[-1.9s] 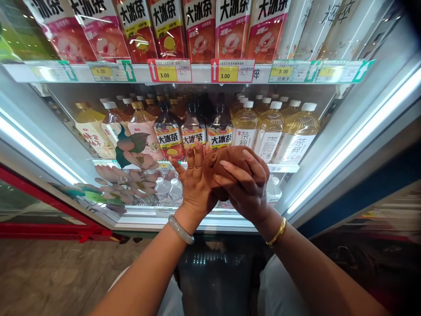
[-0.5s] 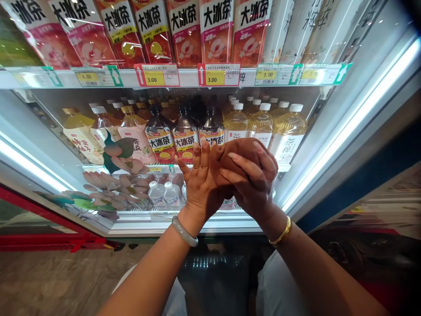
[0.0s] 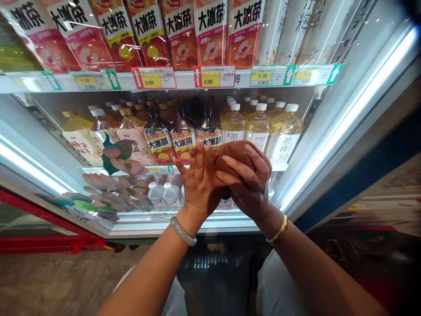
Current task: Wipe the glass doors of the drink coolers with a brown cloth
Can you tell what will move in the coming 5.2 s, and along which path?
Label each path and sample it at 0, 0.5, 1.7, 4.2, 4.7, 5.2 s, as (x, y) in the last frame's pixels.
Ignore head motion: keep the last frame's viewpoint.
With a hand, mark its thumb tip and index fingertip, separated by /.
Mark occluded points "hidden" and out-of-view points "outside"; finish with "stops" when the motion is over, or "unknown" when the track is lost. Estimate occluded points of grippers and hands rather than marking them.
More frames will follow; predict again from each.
brown cloth: (236, 162) (233, 161) (260, 150) (261, 156) (291, 156) (302, 156)
right hand: (228, 176)/(222, 173) (224, 176)/(218, 173) (246, 165)/(242, 158) (266, 173)/(256, 163) (283, 169)/(280, 164) (289, 169)/(287, 164)

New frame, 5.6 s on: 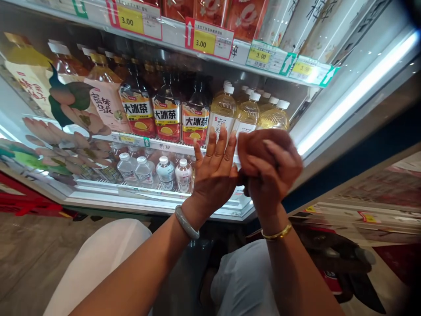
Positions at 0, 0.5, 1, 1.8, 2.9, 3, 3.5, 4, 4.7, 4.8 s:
brown cloth: (262, 151) (254, 156) (261, 154) (282, 146) (254, 156) (260, 157) (254, 156) (257, 157) (263, 157) (251, 155)
left hand: (234, 167)/(234, 134) (233, 164)/(231, 132) (233, 165)/(233, 132) (233, 163)/(232, 130) (237, 166)/(235, 134) (235, 166)/(235, 134) (234, 166)/(234, 134) (225, 158)/(224, 127) (221, 161)/(221, 130) (217, 163)/(218, 134)
right hand: (252, 164)/(252, 159) (247, 166)/(247, 163) (254, 165)/(253, 161) (250, 162)/(271, 142) (239, 170)/(240, 169) (249, 168)/(249, 166) (240, 169)/(241, 166) (248, 167)/(247, 165) (258, 164)/(255, 162) (242, 165)/(241, 163)

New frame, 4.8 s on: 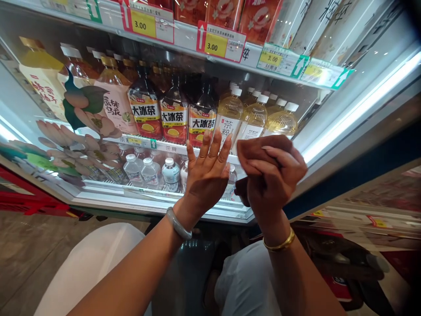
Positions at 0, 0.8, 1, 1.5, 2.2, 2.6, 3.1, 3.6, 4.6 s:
brown cloth: (262, 158) (230, 163) (233, 153) (228, 156) (220, 159) (214, 158) (205, 158) (201, 156) (192, 159)
left hand: (226, 166)/(229, 138) (204, 166)/(203, 139) (206, 166)/(204, 140) (208, 167)/(205, 139) (201, 166)/(192, 135) (199, 167)/(188, 135) (189, 165)/(179, 134) (179, 166)/(169, 135) (175, 165)/(155, 131)
right hand: (252, 169)/(252, 166) (214, 174)/(213, 171) (224, 166)/(223, 165) (218, 170)/(216, 168) (209, 170)/(205, 169) (202, 170)/(199, 168) (191, 171)/(191, 169) (188, 168)/(185, 165) (183, 170)/(178, 166)

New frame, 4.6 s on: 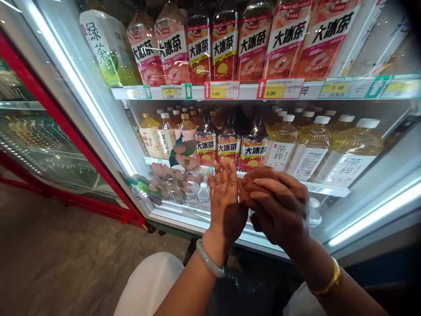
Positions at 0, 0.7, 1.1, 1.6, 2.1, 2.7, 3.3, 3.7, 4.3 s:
brown cloth: (264, 188) (256, 181) (261, 182) (249, 160) (228, 149) (212, 133) (182, 133) (187, 121) (159, 116)
left hand: (243, 191)/(230, 164) (236, 188)/(227, 163) (229, 184)/(222, 155) (212, 171)/(201, 142) (204, 166)/(196, 132) (195, 160)/(180, 125) (175, 150)/(158, 119) (178, 152)/(161, 121) (159, 149)/(140, 119)
right hand: (256, 199)/(252, 195) (248, 192)/(246, 188) (256, 186)/(254, 183) (239, 169)/(238, 164) (225, 160)/(219, 153) (211, 147)/(202, 139) (185, 147)/(174, 139) (190, 135)/(179, 125) (163, 131)/(150, 122)

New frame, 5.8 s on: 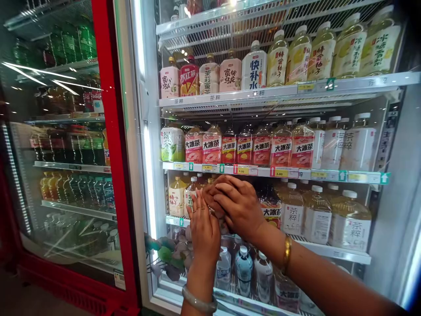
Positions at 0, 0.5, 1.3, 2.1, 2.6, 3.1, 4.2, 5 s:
brown cloth: (218, 195) (229, 186) (240, 184) (197, 174) (196, 131) (194, 86) outside outside
left hand: (209, 214)/(202, 193) (217, 203)/(209, 181) (223, 197)/(217, 173) (188, 169)/(190, 148) (186, 138)/(179, 111) (177, 91)/(183, 76) (166, 25)/outside (148, 9)/outside
right hand: (218, 206)/(213, 196) (227, 193)/(220, 185) (236, 194)/(225, 184) (199, 185)/(194, 167) unknown

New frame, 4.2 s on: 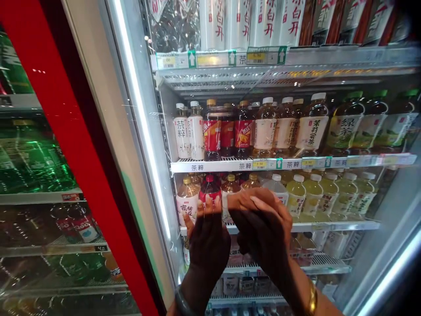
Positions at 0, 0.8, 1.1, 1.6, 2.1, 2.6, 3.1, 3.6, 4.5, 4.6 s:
brown cloth: (251, 209) (228, 199) (192, 161) (166, 118) (181, 111) (198, 113) (233, 102) (249, 102) (292, 113) (296, 103)
left hand: (220, 225)/(221, 208) (191, 201)/(190, 177) (179, 184)/(168, 153) (165, 146)/(146, 103) (173, 141)/(151, 90) (192, 145)/(184, 104) (209, 138)/(206, 97) (218, 142)/(218, 95) (249, 144)/(252, 103) (256, 141)/(259, 101)
right hand: (241, 224)/(237, 216) (225, 208)/(218, 198) (199, 180)/(183, 162) (177, 142)/(159, 121) (190, 135)/(172, 111) (208, 136)/(195, 115) (241, 129)/(229, 102) (257, 127)/(245, 101) (288, 137)/(285, 114) (295, 130)/(292, 104)

